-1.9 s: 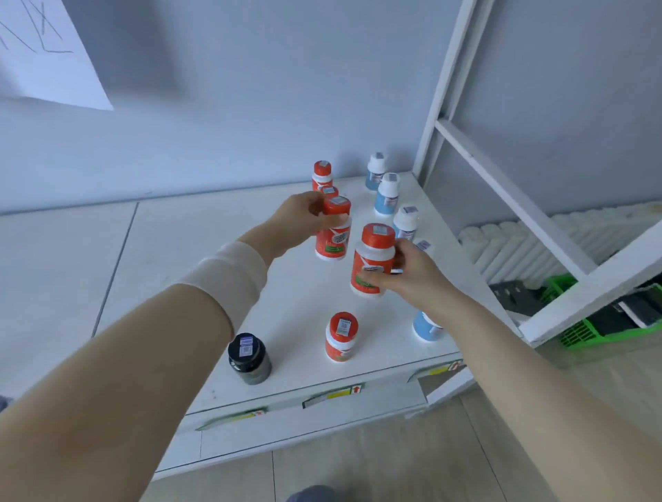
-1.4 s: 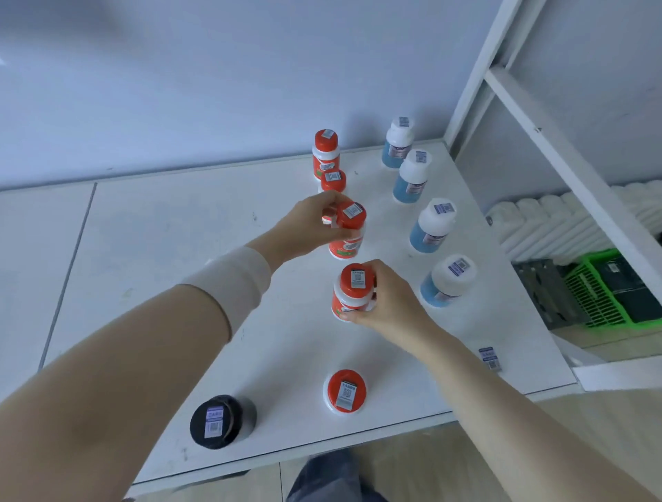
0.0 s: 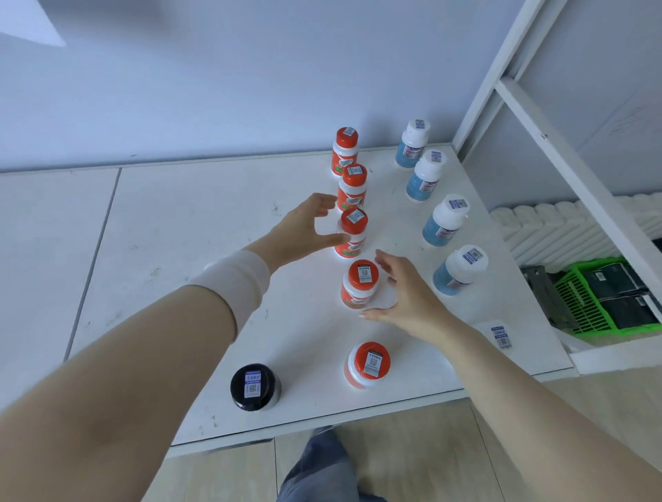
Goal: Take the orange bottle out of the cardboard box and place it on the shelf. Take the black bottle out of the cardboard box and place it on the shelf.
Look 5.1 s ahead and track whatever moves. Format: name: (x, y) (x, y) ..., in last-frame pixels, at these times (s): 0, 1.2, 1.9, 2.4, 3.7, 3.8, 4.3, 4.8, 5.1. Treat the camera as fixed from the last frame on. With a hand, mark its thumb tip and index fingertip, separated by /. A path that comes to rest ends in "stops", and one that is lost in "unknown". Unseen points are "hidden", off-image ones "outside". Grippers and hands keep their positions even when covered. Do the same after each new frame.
right hand: (355, 314)/(372, 253) outside outside outside outside outside outside outside outside

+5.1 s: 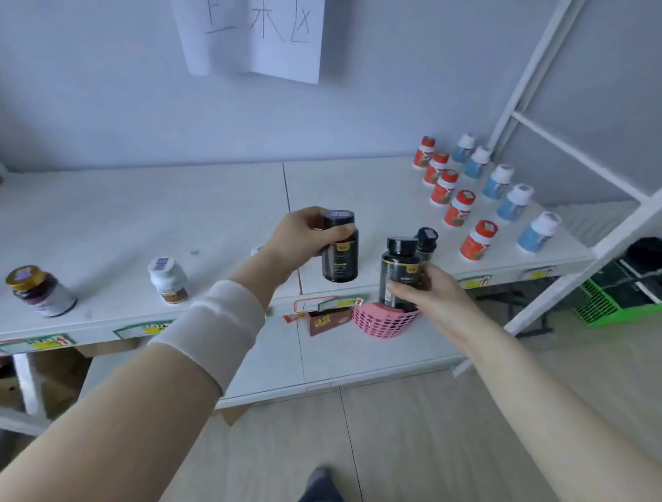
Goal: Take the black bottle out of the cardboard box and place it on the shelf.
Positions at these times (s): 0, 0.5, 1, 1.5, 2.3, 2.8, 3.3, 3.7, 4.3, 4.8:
black bottle with gold label: (339, 247) (392, 172) (380, 154) (378, 149) stops
black bottle with gold label: (400, 273) (429, 188) (403, 171) (385, 167) stops
left hand: (351, 228)/(346, 222) (402, 157)/(396, 156) (387, 149)/(382, 144) (381, 152)/(379, 143) (371, 136)/(360, 122) (299, 186)/(289, 153) outside outside outside outside
right hand: (383, 281)/(391, 264) (417, 197)/(424, 188) (392, 182)/(402, 171) (377, 180)/(385, 169) (391, 171)/(405, 152) (364, 178)/(360, 142) (6, 320)/outside outside outside outside

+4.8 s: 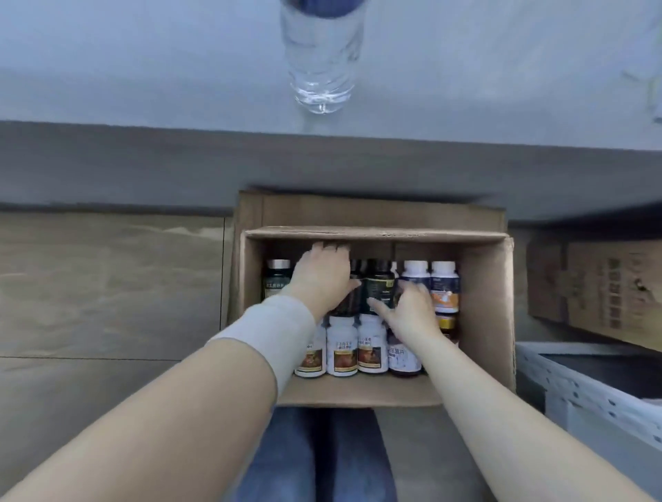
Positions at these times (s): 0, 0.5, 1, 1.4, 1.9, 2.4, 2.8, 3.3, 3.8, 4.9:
black bottle with gold label: (354, 288) (361, 282) (509, 458) hidden hidden hidden hidden hidden hidden hidden
black bottle with gold label: (379, 286) (396, 283) (604, 476) hidden hidden hidden hidden hidden hidden hidden
left hand: (358, 275)/(343, 239) (372, 286)/(363, 246) (538, 430)/(525, 378) unknown
right hand: (368, 298)/(397, 283) (381, 298)/(407, 277) (547, 479)/(552, 424) unknown

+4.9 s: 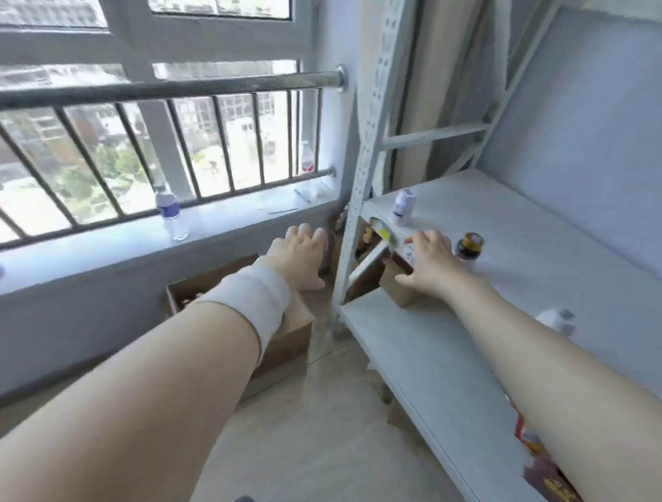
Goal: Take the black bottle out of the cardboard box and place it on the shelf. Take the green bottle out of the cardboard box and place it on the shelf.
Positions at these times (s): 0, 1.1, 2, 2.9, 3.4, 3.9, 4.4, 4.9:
green bottle with silver cap: (187, 310) (187, 310) (201, 305) (270, 247) (605, 376) outside outside outside
green bottle with silver cap: (202, 301) (202, 301) (225, 290) (310, 274) outside outside outside outside
left hand: (325, 278)/(320, 241) (185, 298)/(185, 291) (205, 303)/(196, 297) (286, 241)/(291, 247) (632, 359)/(620, 372) outside outside outside
right hand: (395, 276)/(408, 240) (207, 297)/(216, 289) (220, 292)/(231, 290) (307, 274)/(318, 281) (640, 438)/(624, 431) outside outside outside

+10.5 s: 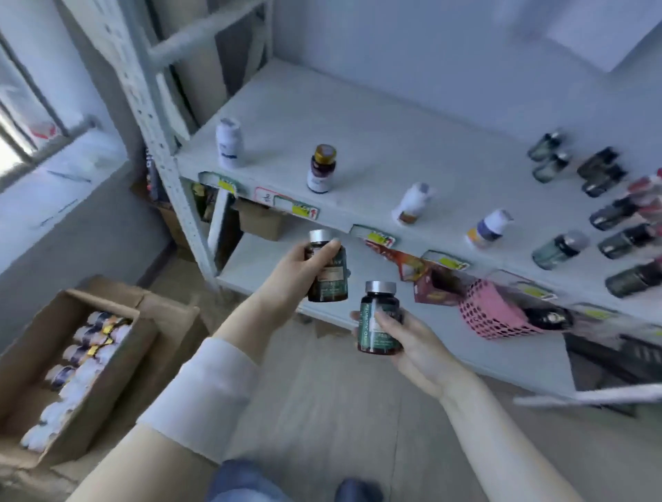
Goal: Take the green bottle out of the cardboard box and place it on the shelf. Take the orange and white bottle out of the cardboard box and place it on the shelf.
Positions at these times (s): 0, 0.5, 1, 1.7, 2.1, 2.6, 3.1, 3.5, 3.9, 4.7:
green bottle with silver cap: (327, 267) (608, 237) (576, 183) (567, 191) (567, 191) (567, 191) hidden hidden hidden hidden
green bottle with silver cap: (380, 318) outside (597, 212) (566, 216) (577, 210) (577, 210) hidden hidden hidden hidden
left hand: (336, 242)/(341, 252) (631, 217)/(617, 229) (588, 185)/(579, 176) (571, 199)/(567, 185) (561, 192)/(551, 163) (452, 186)/(450, 143) (98, 289)/(66, 262) (52, 382)/(8, 380) (72, 379)/(51, 385) (60, 372)/(39, 379)
right hand: (373, 313)/(361, 305) outside/(640, 278) (573, 218)/(589, 207) (544, 229)/(561, 212) (573, 225)/(598, 205) (515, 184)/(522, 141) (160, 253)/(144, 210) (79, 329)/(69, 304) (86, 347)/(83, 330) (77, 365)/(68, 351)

